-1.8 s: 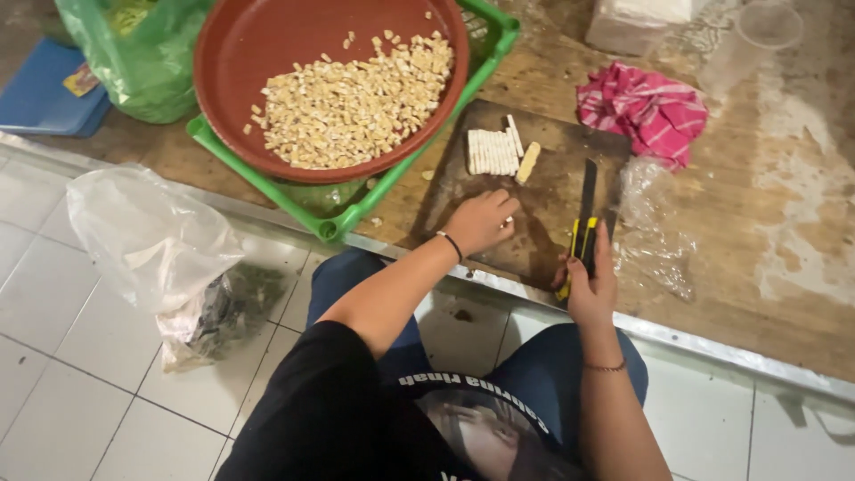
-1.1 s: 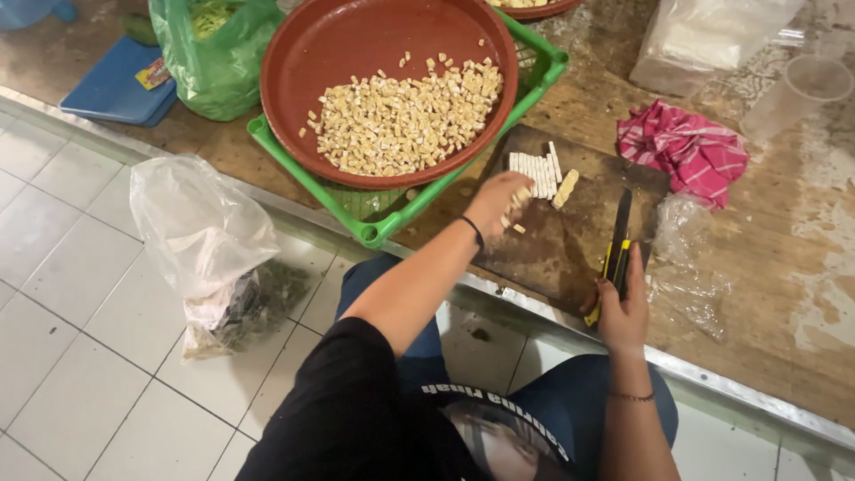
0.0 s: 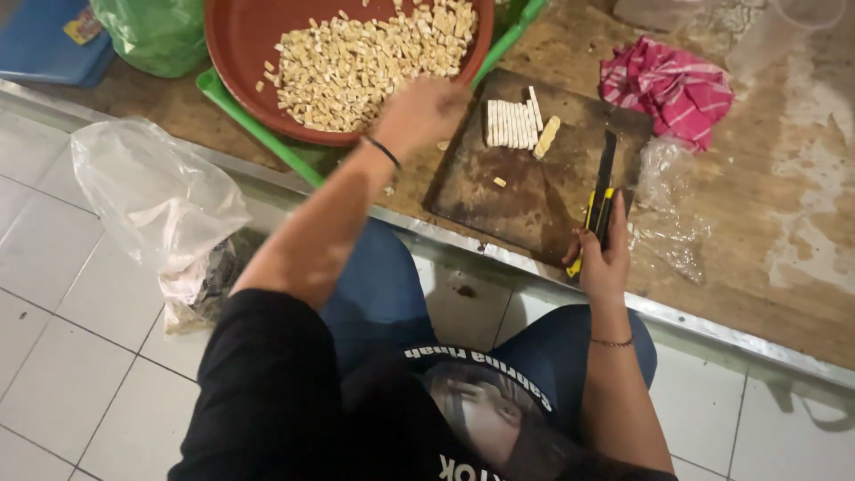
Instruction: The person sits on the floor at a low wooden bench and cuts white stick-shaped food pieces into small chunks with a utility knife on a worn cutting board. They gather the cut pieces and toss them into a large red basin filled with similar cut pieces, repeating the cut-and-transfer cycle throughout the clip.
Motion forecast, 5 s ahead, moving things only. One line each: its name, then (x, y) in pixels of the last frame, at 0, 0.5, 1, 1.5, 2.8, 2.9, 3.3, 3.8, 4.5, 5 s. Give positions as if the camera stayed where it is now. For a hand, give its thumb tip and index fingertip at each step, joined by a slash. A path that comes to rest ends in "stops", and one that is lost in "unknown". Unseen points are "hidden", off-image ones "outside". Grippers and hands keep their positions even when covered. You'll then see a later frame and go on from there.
yellow and black utility knife: (600, 200) (596, 204) (593, 207) (588, 207) (594, 206) (592, 208) (540, 250) (517, 263) (513, 250) (534, 262)
tempeh slice: (546, 136) (546, 136) (546, 136) (553, 139) (495, 202) (497, 203) (496, 211) stops
left hand: (459, 111)/(466, 96) (470, 147)/(470, 141) (497, 142)/(494, 128) (544, 153)/(536, 141) (487, 220)/(489, 186) (493, 225)/(496, 188) (501, 223)/(504, 207) (497, 225)/(499, 215) (497, 224)/(496, 217) (499, 226)/(498, 210)
right hand: (584, 233)/(620, 193) (582, 238)/(617, 196) (580, 240)/(614, 200) (574, 238)/(607, 197) (580, 239)/(615, 195) (582, 238)/(614, 196) (540, 294)/(551, 251) (519, 309)/(528, 262) (515, 296)/(523, 249) (531, 306)/(543, 261)

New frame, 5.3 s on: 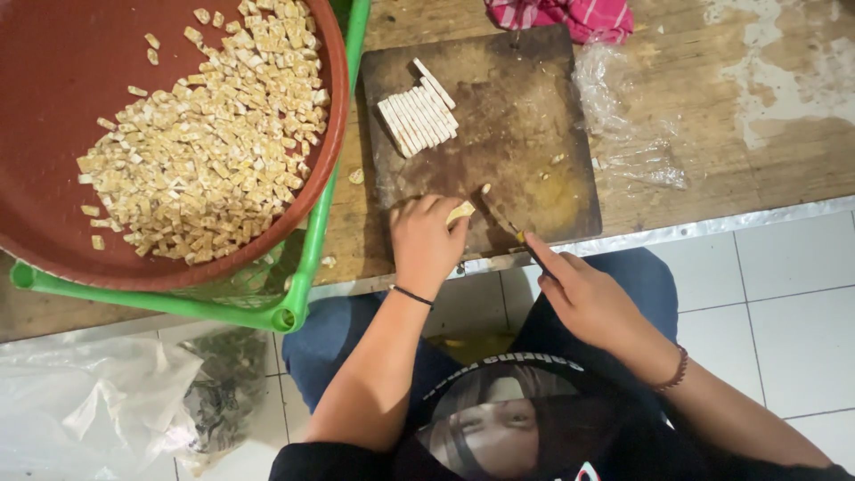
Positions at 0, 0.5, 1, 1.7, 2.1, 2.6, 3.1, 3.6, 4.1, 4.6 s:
yellow and black utility knife: (521, 238) (500, 246) (493, 238) (512, 245) (504, 239) (495, 244) (493, 244) (510, 242) (488, 238) (479, 230)
right hand: (543, 283)/(530, 234) (526, 289)/(509, 240) (519, 283)/(503, 232) (538, 290)/(525, 241) (527, 284)/(515, 233) (521, 289)/(506, 239) (518, 287)/(504, 239) (531, 287)/(521, 237) (514, 281)/(499, 233) (506, 271)/(489, 223)

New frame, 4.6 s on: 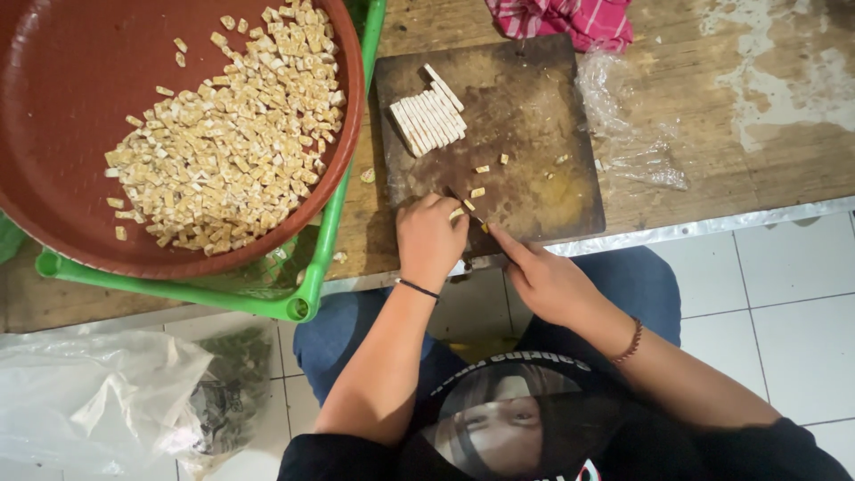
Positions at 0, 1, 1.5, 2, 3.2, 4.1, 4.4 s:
yellow and black utility knife: (486, 228) (509, 232) (488, 231) (488, 233) (513, 227) (483, 227) (492, 241)
right hand: (512, 269)/(495, 222) (531, 275)/(519, 227) (515, 272)/(496, 226) (514, 275)/(497, 228) (532, 270)/(521, 224) (508, 268)/(491, 223) (518, 281)/(502, 234)

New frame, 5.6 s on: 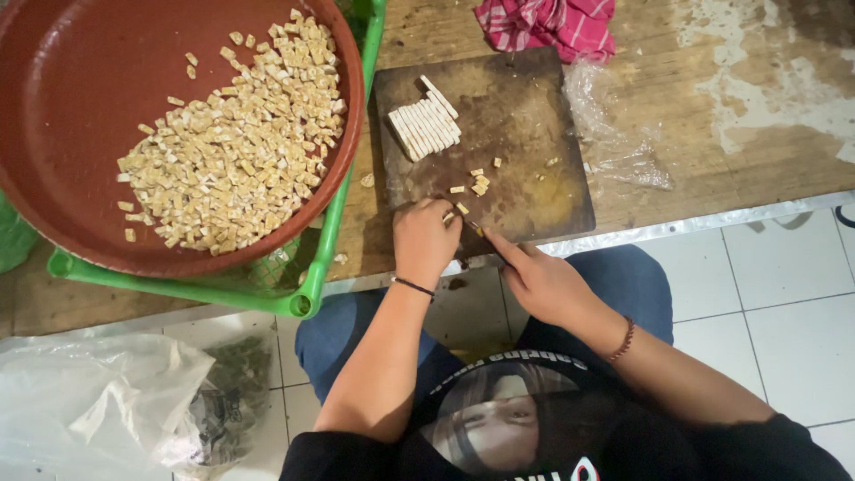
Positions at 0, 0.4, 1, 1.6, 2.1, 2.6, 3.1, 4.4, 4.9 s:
yellow and black utility knife: (481, 232) (479, 232) (508, 241) (475, 227) (474, 232) (486, 246) (499, 247) (477, 239) (500, 250)
right hand: (508, 272)/(490, 228) (505, 271)/(488, 227) (531, 282)/(516, 237) (499, 265)/(482, 222) (499, 270)/(482, 225) (512, 284)/(496, 239) (524, 286)/(509, 241) (502, 276)/(486, 232) (524, 289)/(509, 244)

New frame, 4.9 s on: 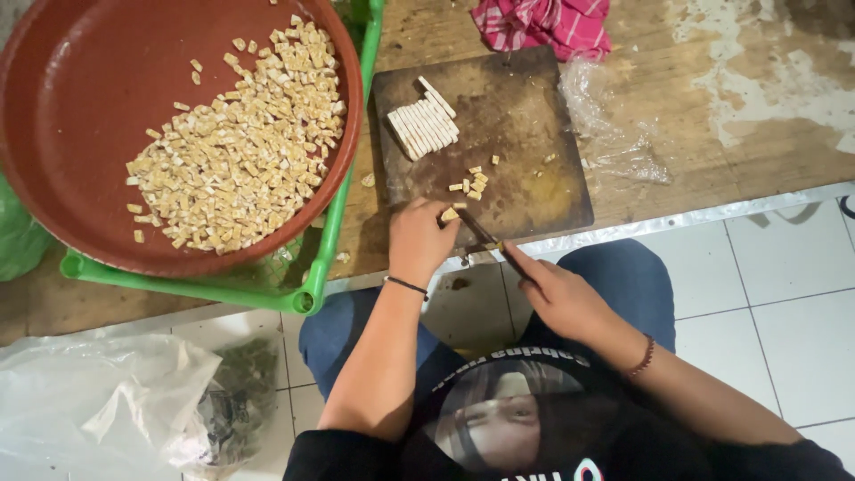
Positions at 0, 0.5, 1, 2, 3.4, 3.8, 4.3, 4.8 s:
yellow and black utility knife: (501, 246) (473, 232) (472, 235) (472, 233) (511, 198) (537, 192) (529, 180) (525, 178)
handful of tempeh chunks: (473, 183) (473, 183) (473, 183) (473, 183) (465, 189) (466, 196) (481, 179) (480, 165)
left hand: (453, 218)/(447, 209) (447, 217)/(442, 212) (448, 217)/(443, 216) (444, 219)/(439, 216) (454, 220)/(445, 186) (463, 230)/(450, 185) (478, 195)/(470, 167) (496, 180)/(491, 170)
right hand: (525, 284)/(510, 240) (499, 270)/(482, 225) (497, 272)/(481, 227) (497, 271)/(479, 226) (536, 240)/(518, 188) (556, 237)/(545, 188) (554, 227)/(539, 177) (543, 221)/(535, 174)

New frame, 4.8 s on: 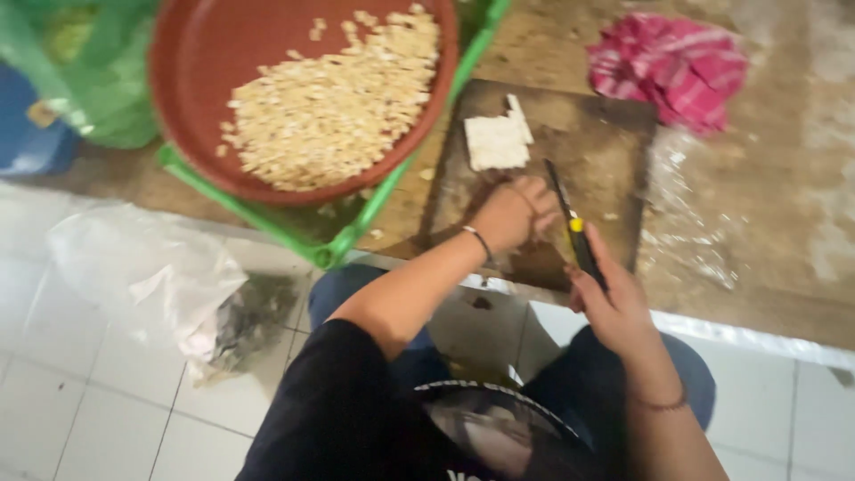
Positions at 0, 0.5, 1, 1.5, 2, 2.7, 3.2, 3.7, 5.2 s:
yellow and black utility knife: (576, 227) (587, 216) (609, 204) (617, 193) (605, 200) (598, 207) (594, 209) (587, 212) (561, 240)
handful of tempeh chunks: (538, 199) (544, 187) (530, 191) (389, 95) hidden hidden hidden hidden hidden
left hand: (550, 219)/(549, 207) (560, 193)/(544, 187) (557, 153)/(553, 159) (389, 49)/(391, 53) (300, 32)/(305, 55) (421, 132)/(417, 120) (482, 198)/(485, 191) (442, 106)/(449, 101) (515, 238)/(516, 220)
right hand: (577, 276)/(588, 227) (587, 265)/(601, 213) (605, 254)/(622, 202) (613, 243)/(630, 189) (604, 247)/(622, 192) (597, 260)/(615, 207) (591, 259)/(608, 205) (584, 264)/(604, 210) (571, 287)/(575, 239)

